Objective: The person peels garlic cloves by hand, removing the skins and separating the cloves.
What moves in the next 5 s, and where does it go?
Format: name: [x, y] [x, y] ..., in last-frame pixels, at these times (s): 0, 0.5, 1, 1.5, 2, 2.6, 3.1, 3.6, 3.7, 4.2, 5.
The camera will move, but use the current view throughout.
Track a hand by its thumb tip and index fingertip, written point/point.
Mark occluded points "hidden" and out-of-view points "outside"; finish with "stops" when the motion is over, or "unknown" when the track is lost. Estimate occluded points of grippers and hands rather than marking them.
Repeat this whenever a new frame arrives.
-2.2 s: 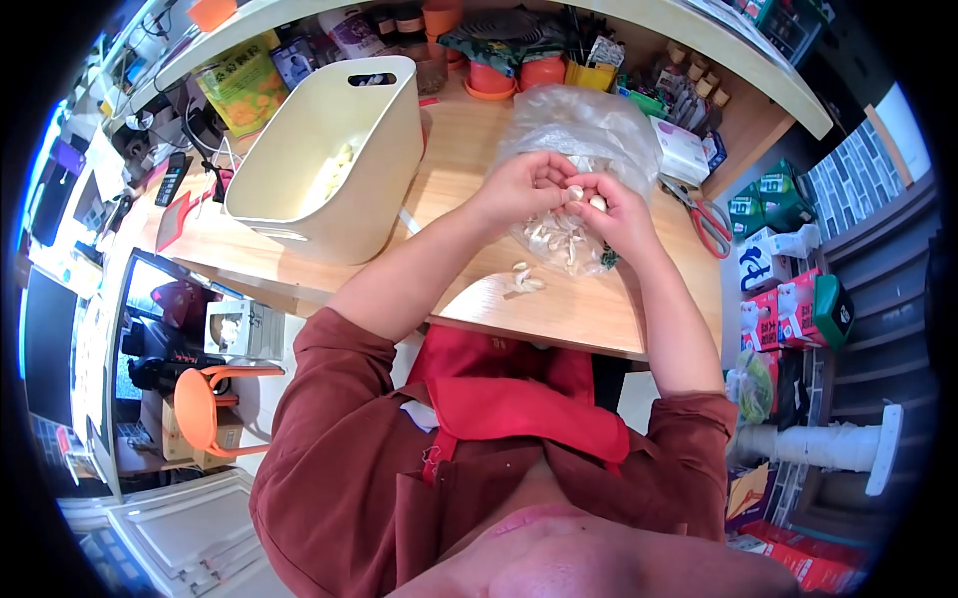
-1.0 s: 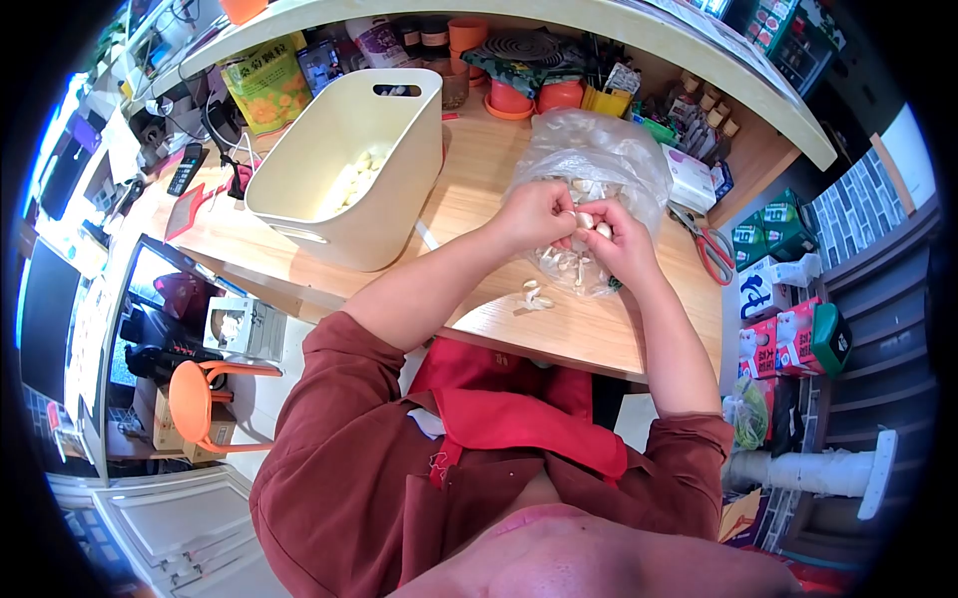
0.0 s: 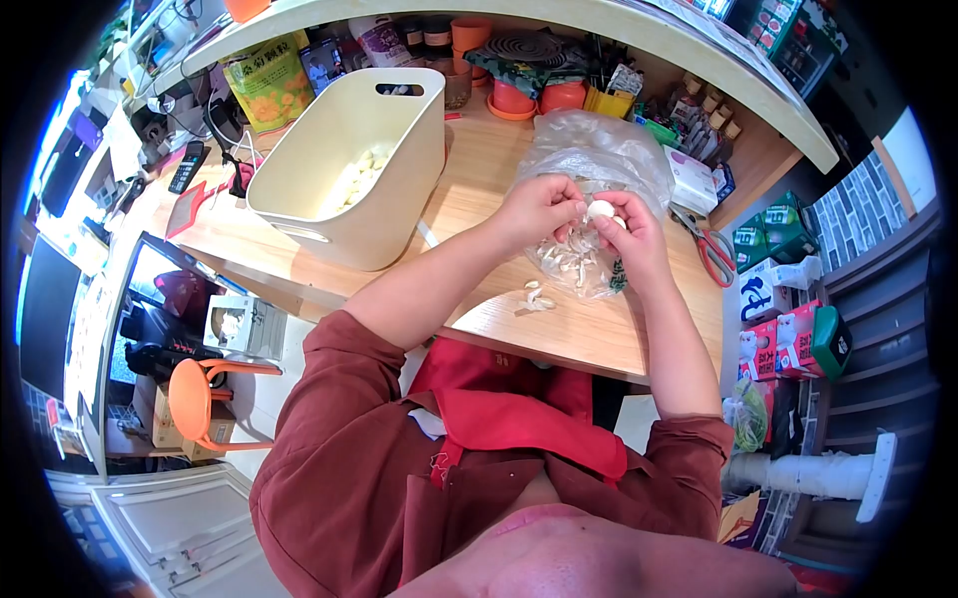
left hand: [584, 207]/[581, 209] [586, 207]/[590, 192] [587, 214]/[591, 206] [586, 214]/[587, 211] [581, 215]/[586, 212] [575, 213]/[582, 213] [575, 215]/[581, 211] [570, 201]/[570, 200] [567, 198]/[565, 196] [588, 213]/[592, 196] [588, 214]/[593, 201]

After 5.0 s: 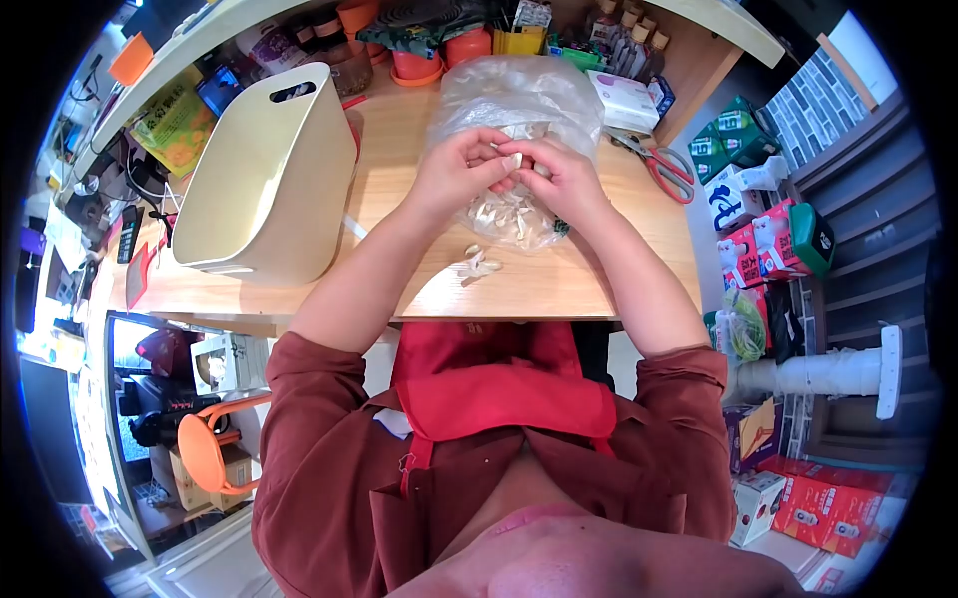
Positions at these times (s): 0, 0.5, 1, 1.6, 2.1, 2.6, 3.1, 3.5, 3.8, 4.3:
left hand: [510, 162]/[513, 147] [509, 168]/[513, 151] [505, 169]/[512, 152] [505, 170]/[513, 154] [503, 171]/[511, 158] [497, 172]/[505, 157] [496, 169]/[504, 154] [497, 167]/[506, 149] [490, 160]/[496, 143] [501, 157]/[504, 143]

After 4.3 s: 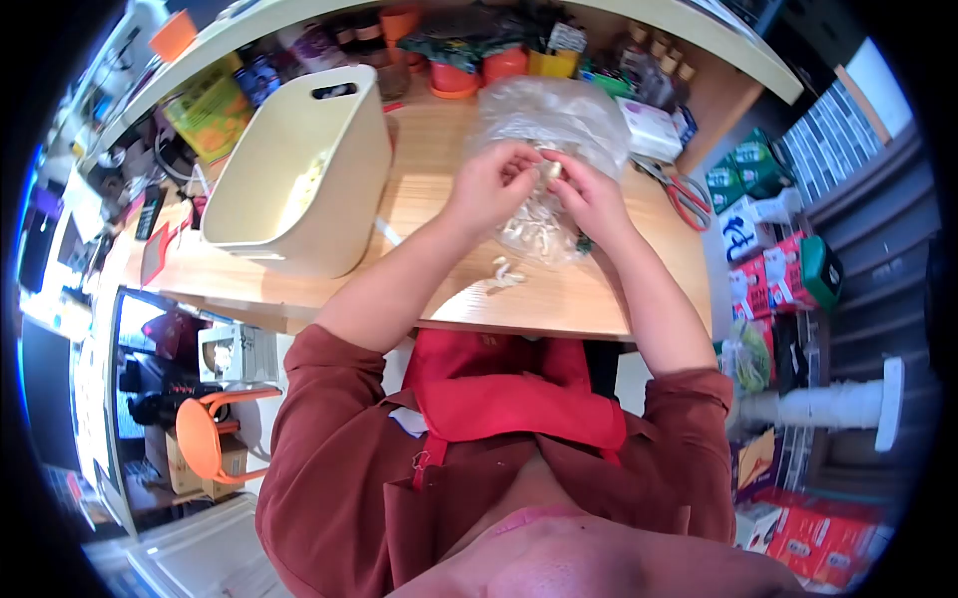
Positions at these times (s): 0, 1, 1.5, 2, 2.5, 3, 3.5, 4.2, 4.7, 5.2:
garlic clove: [554, 169] [543, 182] [550, 169] [559, 159] [559, 161] [548, 176] [547, 174] [548, 175] [557, 191] [354, 127]
peeled garlic cloves: hidden hidden hidden hidden [581, 192] [573, 201] [573, 202] [577, 206] [581, 209] [384, 131]
left hand: [534, 174]/[538, 162] [532, 182]/[531, 178] [528, 176]/[527, 173] [527, 171]/[520, 166] [532, 180]/[528, 170] [534, 173]/[535, 163] [520, 158]/[517, 151] [522, 165]/[522, 159] [529, 179]/[525, 175] [533, 185]/[538, 176]
right hand: [550, 187]/[548, 155] [547, 195]/[536, 164] [550, 181]/[540, 161] [568, 164]/[556, 152] [573, 161]/[557, 158] [559, 171]/[545, 170] [556, 177]/[545, 170] [555, 176]/[545, 170] [562, 180]/[563, 181] [340, 101]/[340, 115]

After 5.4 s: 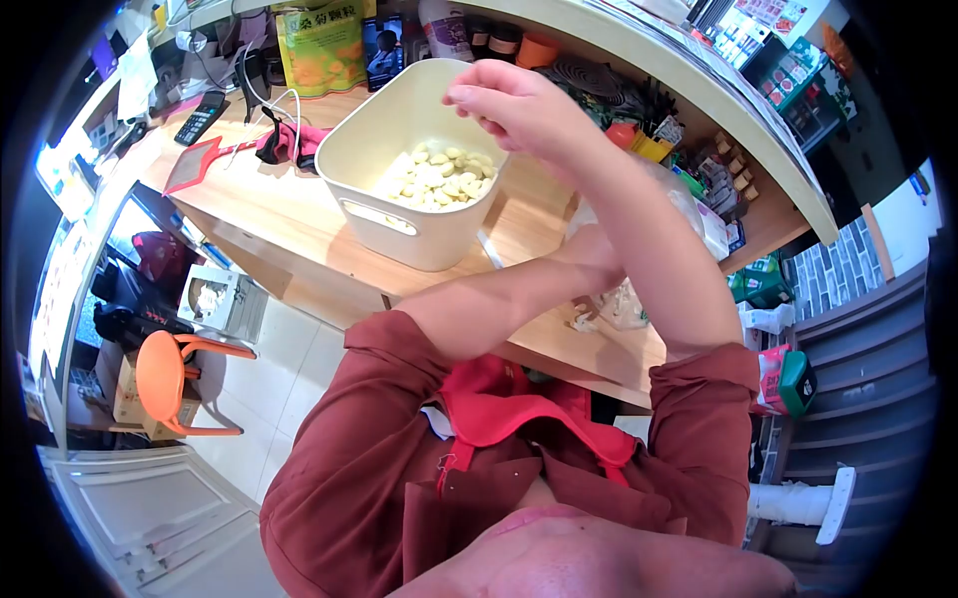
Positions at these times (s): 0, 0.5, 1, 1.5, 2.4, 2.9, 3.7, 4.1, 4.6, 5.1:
small pile of garlic pieces: [582, 318] [582, 318] [581, 324] [632, 283] hidden hidden hidden hidden hidden hidden
left hand: [640, 259]/[649, 243] [647, 261]/[655, 240] [629, 248]/[625, 249] [633, 245]/[635, 239] [632, 255]/[634, 248] [634, 255]/[631, 244] [635, 252]/[638, 248] stops
right hand: [454, 95]/[449, 103] [474, 133]/[470, 104] [596, 336]/[592, 321] [638, 291]/[642, 283] [640, 251]/[642, 249] [652, 254]/[654, 243] [650, 261]/[640, 245] [652, 261]/[646, 254] [651, 263]/[648, 254] [651, 263]/[647, 247]

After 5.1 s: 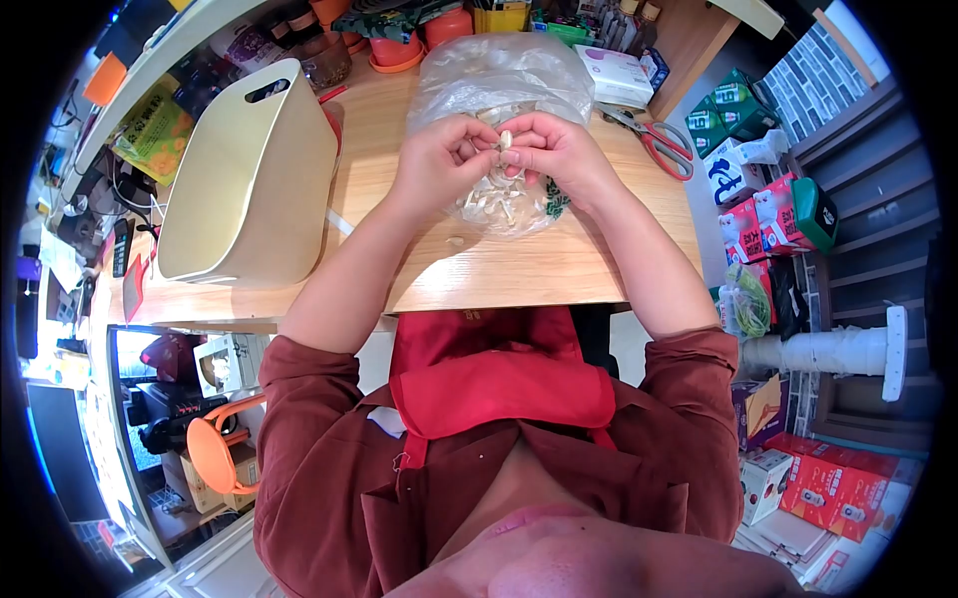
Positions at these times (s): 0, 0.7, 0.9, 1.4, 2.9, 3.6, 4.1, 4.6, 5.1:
left hand: [493, 154]/[491, 141] [484, 144]/[481, 141] [473, 137]/[474, 131] [490, 150]/[494, 133] [491, 149]/[494, 146] [491, 149]/[495, 144] [493, 146]/[491, 146] [485, 145]/[483, 148] [482, 141]/[482, 132]

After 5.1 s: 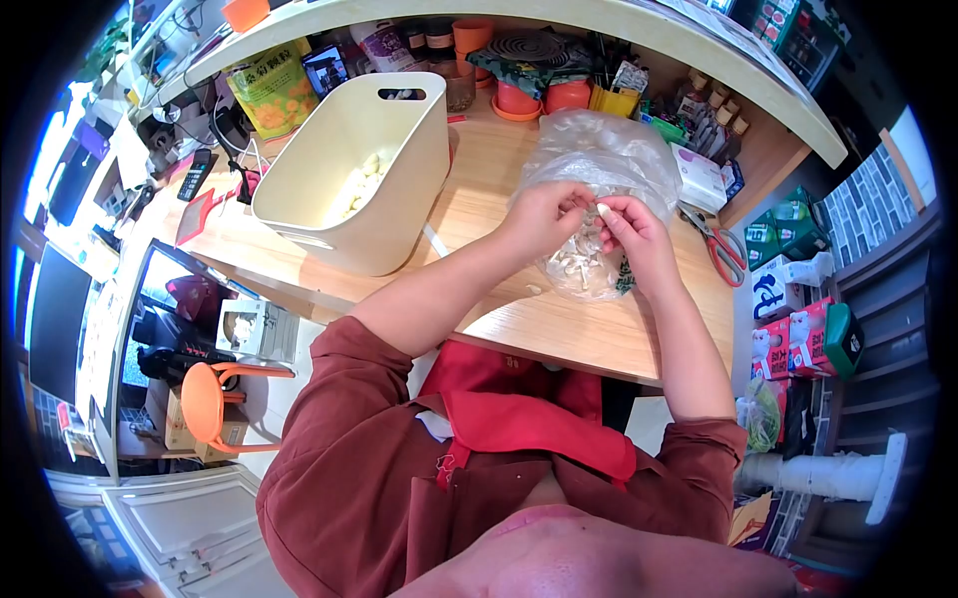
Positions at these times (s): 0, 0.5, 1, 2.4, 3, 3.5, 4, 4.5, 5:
left hand: [583, 208]/[584, 201] [592, 212]/[595, 207] [593, 211]/[597, 207] [586, 213]/[586, 213] [576, 207]/[585, 208] [597, 218]/[594, 234] [600, 229]/[596, 236] [594, 221]/[596, 230] [591, 223]/[590, 228]
right hand: [606, 214]/[601, 206] [608, 217]/[604, 213] [613, 215]/[605, 213] [592, 232]/[591, 209] [611, 215]/[602, 206] [605, 218]/[602, 215] [615, 217]/[611, 215] [614, 213]/[611, 209] [603, 218]/[605, 214]

